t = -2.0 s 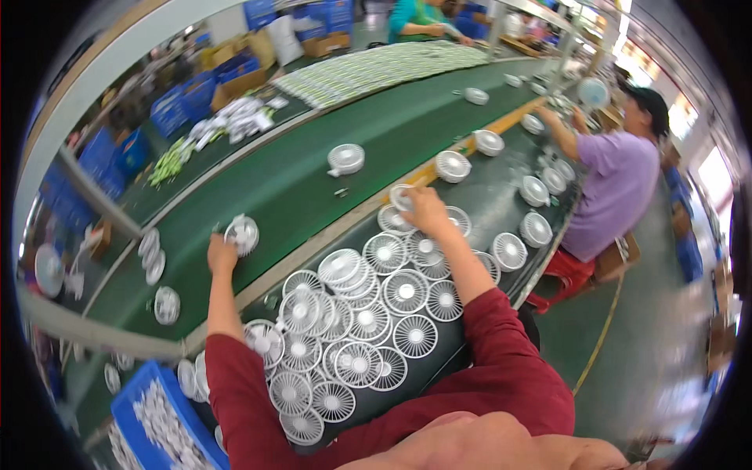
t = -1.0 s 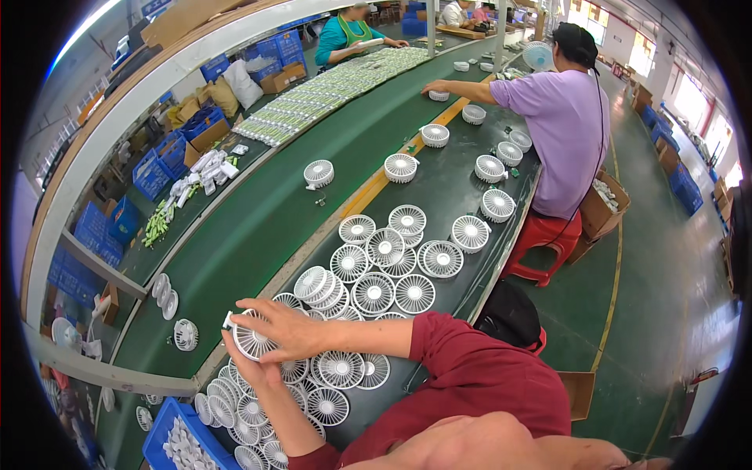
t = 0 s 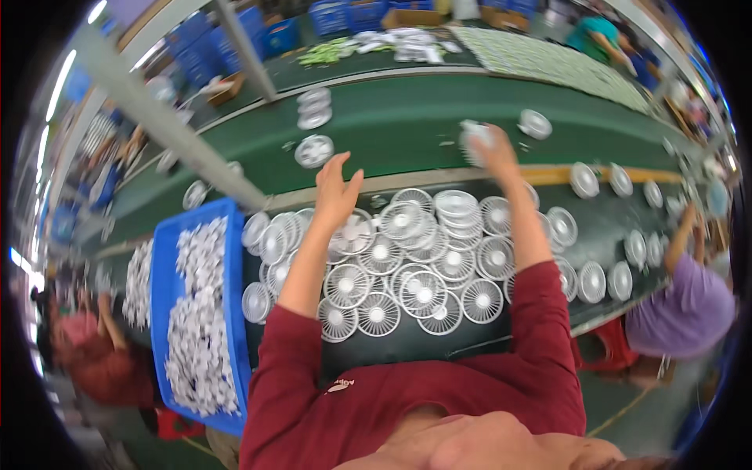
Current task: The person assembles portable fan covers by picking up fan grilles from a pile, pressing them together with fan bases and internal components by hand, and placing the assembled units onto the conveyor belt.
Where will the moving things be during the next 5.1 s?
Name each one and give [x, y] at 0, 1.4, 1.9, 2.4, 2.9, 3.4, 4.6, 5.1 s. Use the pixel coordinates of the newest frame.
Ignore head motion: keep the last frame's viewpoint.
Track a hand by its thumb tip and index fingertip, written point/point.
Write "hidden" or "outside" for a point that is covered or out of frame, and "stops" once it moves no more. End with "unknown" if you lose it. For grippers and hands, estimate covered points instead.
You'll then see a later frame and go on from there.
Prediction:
white fan base with blades: [476, 145] [568, 140] stops
round white fan grille: [478, 142] [570, 136] stops
white fan base with blades: [314, 150] [411, 203] [386, 227] [377, 198] [502, 153] stops
round white fan grille: hidden [424, 203] [396, 226] [386, 199] [504, 148] stops
white fan base with blades: [353, 231] [353, 231] [353, 231] [353, 231] [359, 230] [328, 211] [357, 203] [331, 203]
round white fan grille: hidden hidden hidden hidden hidden [392, 219] [383, 198] [357, 198]
left hand: [358, 175]/[343, 154] [379, 185]/[405, 178] [358, 214]/[361, 195] [371, 190]/[366, 173] [358, 214]/[360, 201] [311, 199]/[317, 193] [326, 185]/[349, 177] [301, 197]/[318, 180]
right hand: [469, 139]/[484, 127] [405, 223]/[419, 205] [376, 234]/[384, 190] [378, 188]/[376, 167] [449, 195]/[448, 164] [391, 231]/[396, 216] [350, 196]/[344, 169] [317, 229]/[317, 173]

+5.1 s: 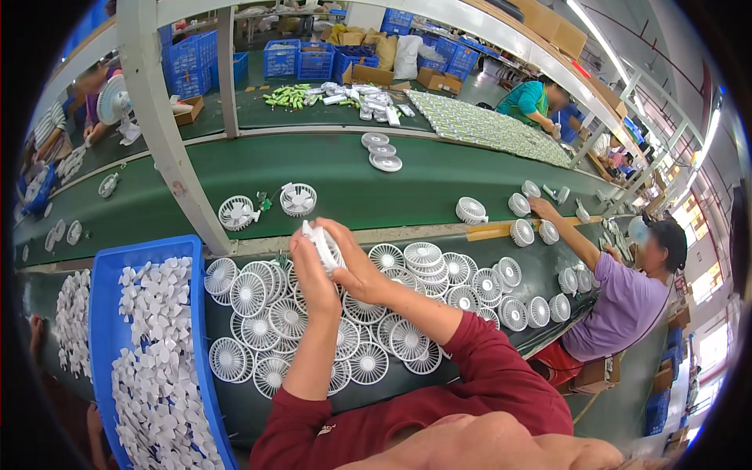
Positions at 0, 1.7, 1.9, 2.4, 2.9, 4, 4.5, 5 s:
white fan base with blades: [318, 250] [491, 203] stops
round white fan grille: [328, 248] [493, 200] stops
white fan base with blades: [298, 200] [298, 200] [298, 200] [298, 200] [298, 200] [298, 200] [298, 200] [423, 186]
round white fan grille: [375, 140] [375, 140] [375, 140] [375, 140] [375, 140] [428, 143] [425, 155] [412, 190]
pair of white fan grilles: [384, 157] [429, 168] [429, 170] [440, 181] [479, 230] hidden hidden hidden
left hand: [297, 241]/[310, 226] [353, 285]/[353, 269] [350, 284]/[349, 270] [352, 282]/[350, 268] [348, 278]/[346, 265] [357, 288]/[355, 272] [354, 284]/[352, 268] [314, 200]/[292, 188]
right hand: [332, 275]/[320, 219] [402, 156]/[411, 149] [403, 170]/[413, 155] [427, 192]/[432, 175] [470, 237]/[464, 230] [421, 156]/[434, 147] [428, 161]/[427, 168] [401, 202]/[404, 178]

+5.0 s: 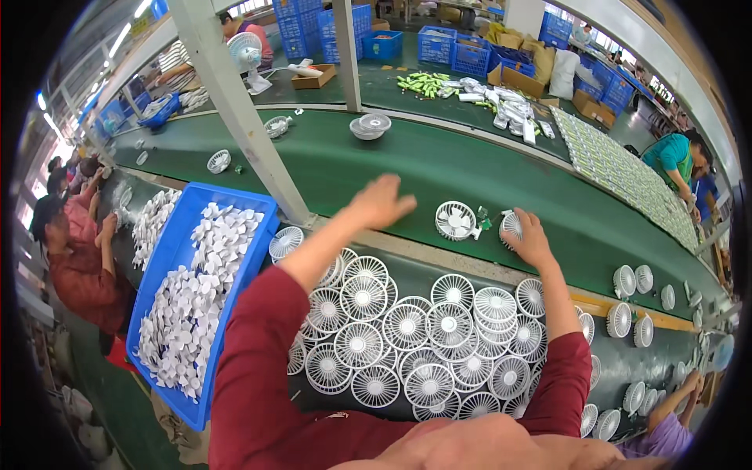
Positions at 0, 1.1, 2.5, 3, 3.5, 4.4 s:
white fan base with blades: [513, 231] [525, 226] [601, 338] [560, 379] [462, 383] [411, 368]
round white fan grille: [513, 227] [524, 223] [585, 314] [549, 350] [462, 369] [418, 357]
stack of white fan grilles: [370, 126] [484, 217] [538, 346] stops
white fan base with blades: [455, 220] [455, 220] [491, 233] [416, 298] [423, 306] [442, 328]
left hand: [408, 202]/[391, 181] [474, 221]/[489, 178] [481, 212]/[480, 207] [403, 275]/[402, 267] [389, 286]/[418, 267] [409, 332]/[398, 299]
right hand: [506, 233]/[519, 207] [505, 235]/[525, 207] [539, 307]/[578, 265] [486, 333]/[535, 277] [394, 352]/[442, 295] [417, 307]/[401, 280]

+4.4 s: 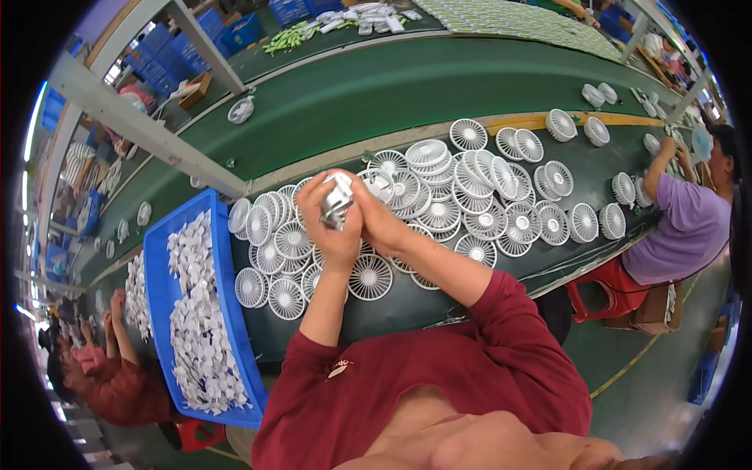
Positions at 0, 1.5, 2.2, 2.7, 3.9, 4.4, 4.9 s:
white fan base with blades: [336, 197] [523, 72] stops
round white fan grille: [345, 195] [524, 69] stops
white fan base with blades: [376, 186] [353, 173] [368, 127] [503, 82] stops
round white fan grille: hidden [355, 163] [368, 122] [504, 79] stops
white fan base with blades: [241, 110] [241, 110] [241, 110] [280, 92] [392, 137] [373, 172] [342, 156]
round white fan grille: hidden hidden hidden [462, 136] [404, 130] [382, 171] [352, 154]
left hand: [353, 204]/[327, 183] [327, 166]/[351, 155] [358, 159]/[355, 153] [297, 117]/[284, 101] [351, 123]/[378, 119] [330, 169]/[339, 152] [339, 150]/[329, 132]
right hand: [348, 183]/[328, 174] [353, 212]/[343, 160] [372, 133]/[375, 113] [452, 149]/[456, 119] [398, 135]/[400, 107] [360, 201]/[358, 147] [348, 151]/[352, 133]

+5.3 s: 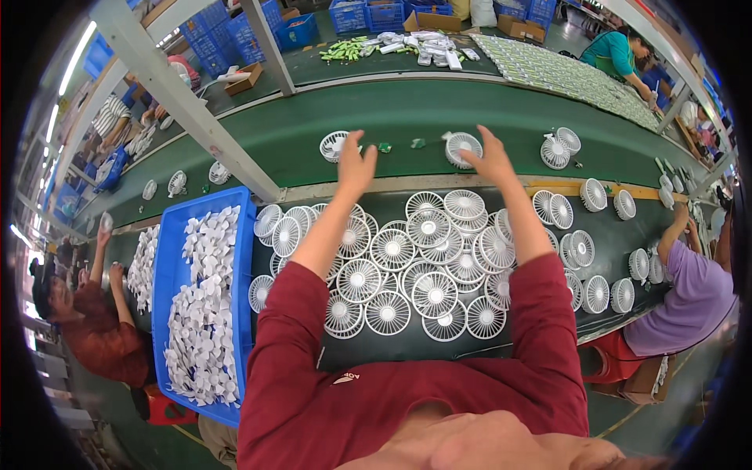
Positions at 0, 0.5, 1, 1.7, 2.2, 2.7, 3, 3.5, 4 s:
white fan base with blades: [337, 147] [351, 152] [422, 202] [402, 227] [398, 221] [452, 144] [500, 139] stops
round white fan grille: hidden [523, 233] [433, 203] [410, 223] [406, 219] [452, 141] [499, 136] stops
white fan base with blades: [220, 172] [220, 172] [220, 172] [220, 172] [220, 172] [220, 172] [252, 164] [312, 149] [352, 159]
round white fan grille: hidden hidden hidden hidden hidden hidden hidden [460, 203] [440, 179]
left hand: [370, 149]/[355, 132] [335, 150]/[329, 149] [404, 201]/[416, 195] [384, 226]/[397, 204] [376, 227]/[385, 211] [371, 178]/[354, 158] [297, 158]/[276, 146] [303, 155]/[294, 141] [328, 152]/[324, 150]
right hand: [457, 155]/[476, 129] [513, 247]/[522, 211] [418, 228]/[433, 178] [400, 250]/[406, 198] [394, 250]/[394, 207] [431, 154]/[442, 127] [451, 212]/[454, 179] [445, 209]/[453, 184] [425, 193]/[435, 156]

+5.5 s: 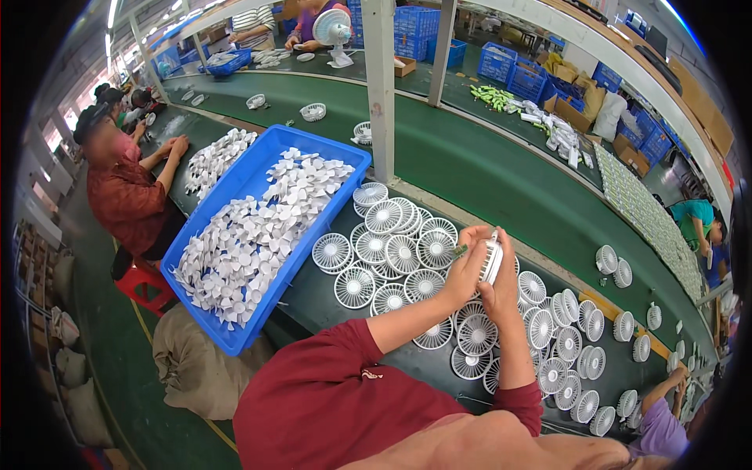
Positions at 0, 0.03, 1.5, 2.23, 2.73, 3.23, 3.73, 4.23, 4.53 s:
white fan base with blades: [486, 261] [487, 261] [569, 235] stops
round white fan grille: [495, 263] [495, 263] [573, 232] stops
white fan base with blades: [363, 133] [363, 133] [363, 133] [459, 174] [518, 217] [552, 284] [541, 308] [537, 296] [536, 253]
round white fan grille: hidden hidden [492, 269] [486, 268] [518, 245] [489, 248] [479, 261] [477, 254] [484, 219]
left hand: [481, 246]/[485, 232] [479, 244]/[483, 230] [428, 166]/[424, 147] [433, 171]/[431, 162] [475, 189]/[480, 194] [481, 221]/[490, 225] [479, 237]/[490, 237] [470, 235]/[474, 219] [467, 239]/[464, 217]
right hand: [484, 282]/[502, 233] [477, 283]/[501, 233] [519, 254]/[537, 229] [474, 284]/[484, 258] [517, 249]/[518, 241] [494, 256]/[515, 232] [472, 281]/[502, 242] [477, 265]/[494, 236] [484, 214]/[497, 204]

